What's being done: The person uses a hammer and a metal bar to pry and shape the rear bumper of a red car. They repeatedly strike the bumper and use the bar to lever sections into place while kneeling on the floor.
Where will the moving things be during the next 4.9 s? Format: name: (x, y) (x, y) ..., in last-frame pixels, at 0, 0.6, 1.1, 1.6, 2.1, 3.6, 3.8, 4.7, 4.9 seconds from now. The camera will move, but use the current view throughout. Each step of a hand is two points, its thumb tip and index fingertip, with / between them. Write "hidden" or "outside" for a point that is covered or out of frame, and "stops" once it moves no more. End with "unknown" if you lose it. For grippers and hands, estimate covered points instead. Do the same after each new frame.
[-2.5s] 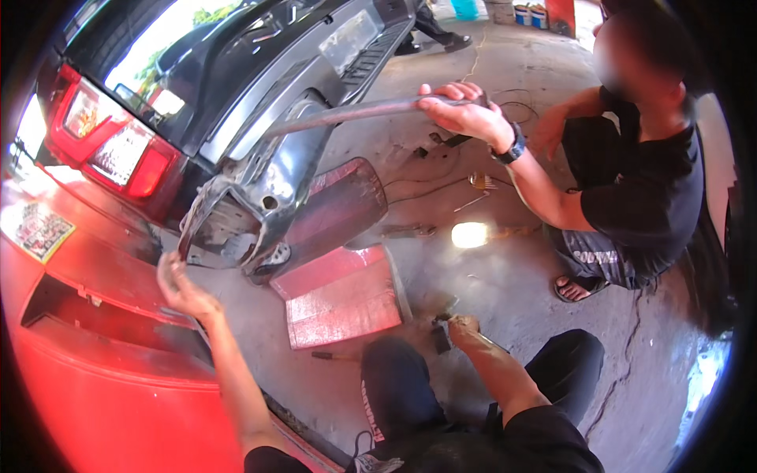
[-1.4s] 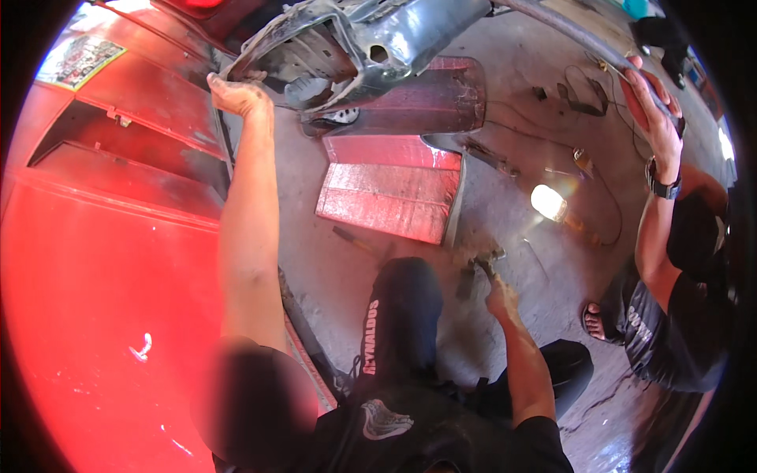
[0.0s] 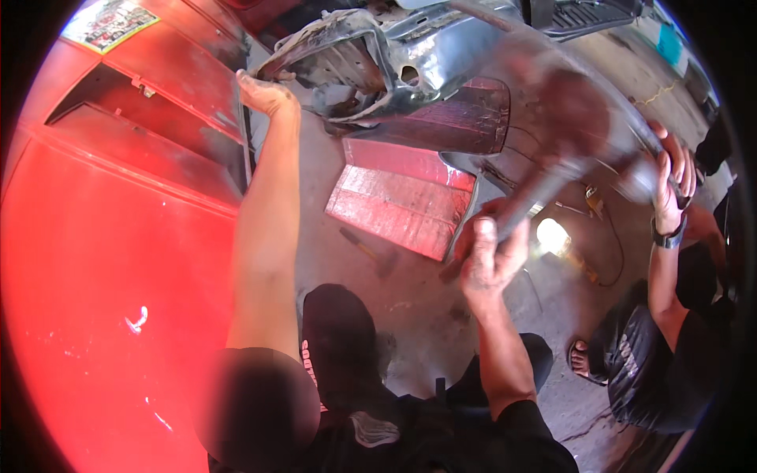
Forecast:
large ball-peen hammer with metal handle: (542, 183) (469, 144) (470, 138) (437, 167) (486, 296) (504, 295) (497, 298) (495, 302) (488, 300)
left hand: (237, 73)/(257, 69) (241, 76)/(266, 66) (244, 74)/(258, 62) (230, 76)/(249, 72) (244, 77)/(259, 70) (265, 59)/(287, 53) (273, 74)/(294, 63) (351, 104)/(374, 99) (343, 106)/(366, 101)
right hand: (479, 225)/(480, 215) (449, 194)/(460, 195) (450, 173)/(460, 174) (425, 220)/(436, 218) (475, 298)/(482, 302) (495, 295)/(502, 296) (494, 298)/(500, 299) (489, 299)/(496, 302) (485, 294)/(491, 299)

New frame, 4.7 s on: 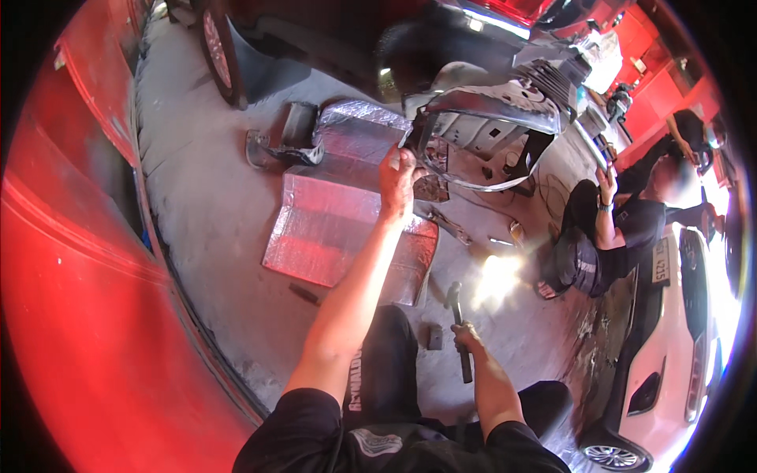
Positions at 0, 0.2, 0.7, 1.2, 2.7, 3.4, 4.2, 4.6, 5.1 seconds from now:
large ball-peen hammer with metal handle: (460, 328) (455, 328) (466, 324) (448, 314) (456, 294) stops
yellow-handled body hammer: (310, 296) (310, 296) (310, 296) (310, 296) (331, 306) (350, 337) (432, 211) (424, 200) (420, 198)
metal dolly block: (434, 337) (434, 337) (434, 337) (434, 337) (324, 316) (274, 335) (532, 182) (529, 150) (554, 155)
left hand: (404, 146)/(415, 144) (391, 145)/(402, 144) (369, 92)/(404, 103) (414, 182)/(395, 156) (316, 297)/(321, 301) (260, 328)/(258, 320) (330, 86)/(327, 78) (331, 68)/(363, 66) (347, 78)/(357, 67)
right hand: (451, 326)/(456, 327) (445, 323)/(450, 326) (448, 319)/(452, 324) (429, 315)/(434, 316) (352, 315)/(353, 297) (353, 317)/(356, 305) (477, 272)/(463, 244) (467, 249)/(448, 218) (457, 240)/(457, 202)

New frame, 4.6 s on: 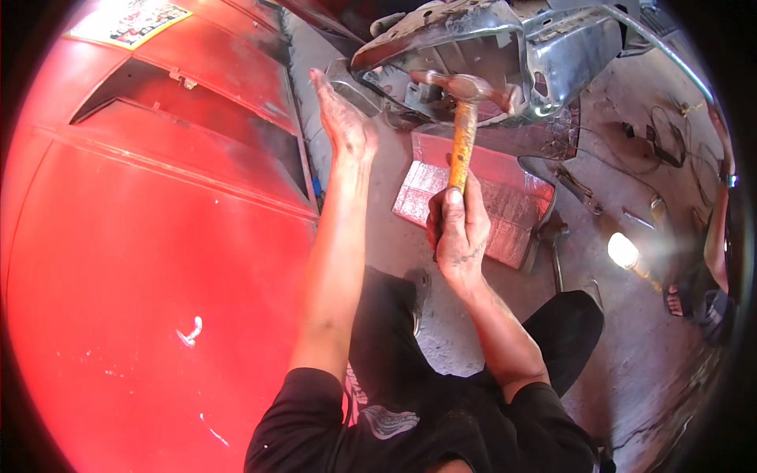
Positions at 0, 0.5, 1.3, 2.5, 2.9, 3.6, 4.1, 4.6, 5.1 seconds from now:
yellow-handled body hammer: (462, 148) (466, 141) (548, 171) (422, 134) (445, 138) (406, 131) (403, 116) (519, 161) (514, 165)
metal dolly block: (351, 90) (351, 91) hidden (357, 91) (349, 91) (358, 88) (390, 93) (452, 132) (494, 199)
right hand: (453, 193)/(451, 163) (441, 183)/(460, 146) (501, 184)/(511, 147) (423, 159)/(429, 135) (435, 164)/(439, 144) (400, 157)/(404, 156) (443, 144)/(456, 135) (495, 158)/(517, 145) (498, 166)/(525, 152)

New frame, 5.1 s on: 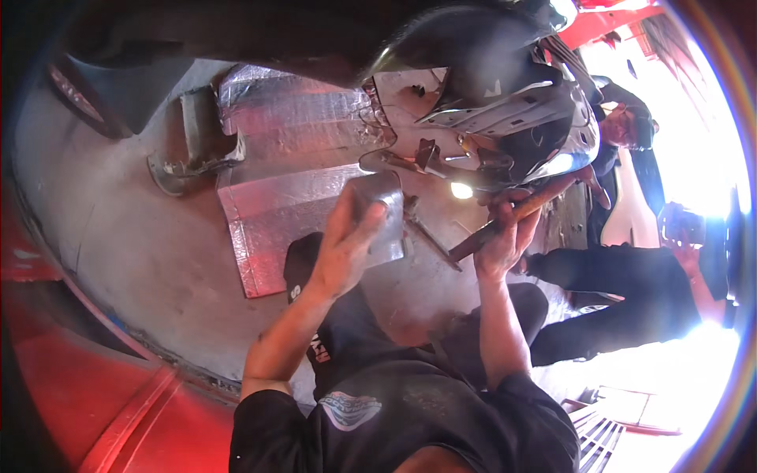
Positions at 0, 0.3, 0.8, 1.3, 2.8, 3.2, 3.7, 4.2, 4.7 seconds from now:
yellow-handled body hammer: (530, 206) (534, 213) (505, 205) (523, 204) (533, 198) (503, 216) (508, 220) (421, 263) (381, 273)
metal dolly block: (378, 216) (402, 225) (381, 255) (368, 223) (404, 164) (403, 160) (393, 160) (394, 260) (400, 249)
left hand: (380, 205)/(382, 179) (401, 230)/(396, 198) (374, 242)/(369, 223) (362, 213)/(361, 188) (393, 160)/(377, 134) (403, 152)/(368, 124) (385, 159)/(375, 130) (399, 270)/(394, 225) (404, 260)/(407, 243)
right hand: (504, 208)/(515, 187) (511, 213)/(515, 199) (475, 213)/(483, 207) (501, 205)/(506, 194) (528, 218)/(519, 192) (517, 232)/(508, 196) (512, 249)/(510, 223) (437, 297)/(447, 268) (398, 283)/(425, 237)

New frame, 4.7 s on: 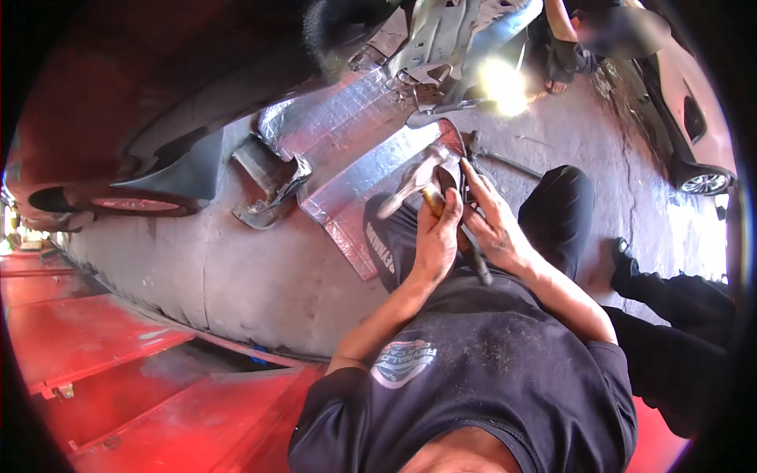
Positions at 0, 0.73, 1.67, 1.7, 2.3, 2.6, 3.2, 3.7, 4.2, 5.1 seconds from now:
yellow-handled body hammer: (440, 210) (391, 187) (354, 141) (388, 129) (391, 133) (402, 133) (402, 201) (413, 202) (405, 202) (429, 198)
metal dolly block: (451, 184) (507, 95) (488, 100) (486, 99) (492, 112) (488, 112) (495, 173) (467, 200) (458, 196) (444, 206)
left hand: (451, 192)/(454, 177) (397, 190)/(400, 172) (359, 138)/(371, 127) (388, 131)/(396, 121) (392, 140)/(400, 124) (404, 142)/(410, 128) (395, 187)/(396, 178) (411, 189)/(408, 180) (398, 187)/(393, 179) (427, 191)/(426, 179)
right hand: (461, 215)/(468, 164) (510, 116)/(522, 68) (491, 114)/(503, 73) (490, 114)/(501, 72) (491, 121)/(505, 77) (489, 122)/(500, 80) (502, 184)/(502, 146) (475, 196)/(465, 173) (466, 189)/(456, 173) (440, 220)/(435, 184)

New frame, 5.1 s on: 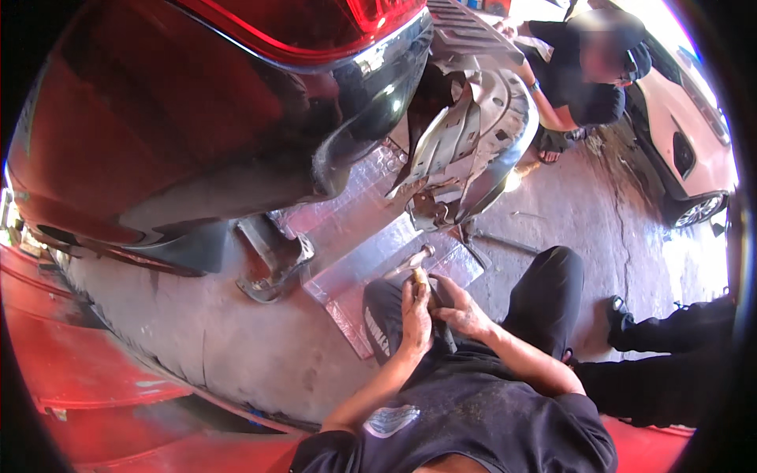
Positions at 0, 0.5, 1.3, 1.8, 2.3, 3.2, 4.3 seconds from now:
large ball-peen hammer with metal handle: (499, 241) (499, 241) (499, 241) (499, 241) (499, 241) (523, 227) (518, 216)
yellow-handled body hammer: (426, 290) (454, 279) (462, 267) (460, 259) (454, 266) (438, 293) (442, 114)
metal dolly block: (440, 296) (457, 294) hidden hidden hidden (454, 280) (454, 280)
left hand: (424, 284)/(423, 272) (456, 287)/(448, 270) (435, 225)/(396, 184) (410, 239)/(347, 202) (406, 276)/(365, 256) (445, 296)/(436, 301) (426, 179)/(378, 162)
right hand: (436, 312)/(432, 277) (450, 291)/(445, 273) (460, 276)/(458, 272) (456, 271)/(447, 259) (446, 279)/(437, 262) (490, 240)/(488, 240) (474, 239)/(471, 237)

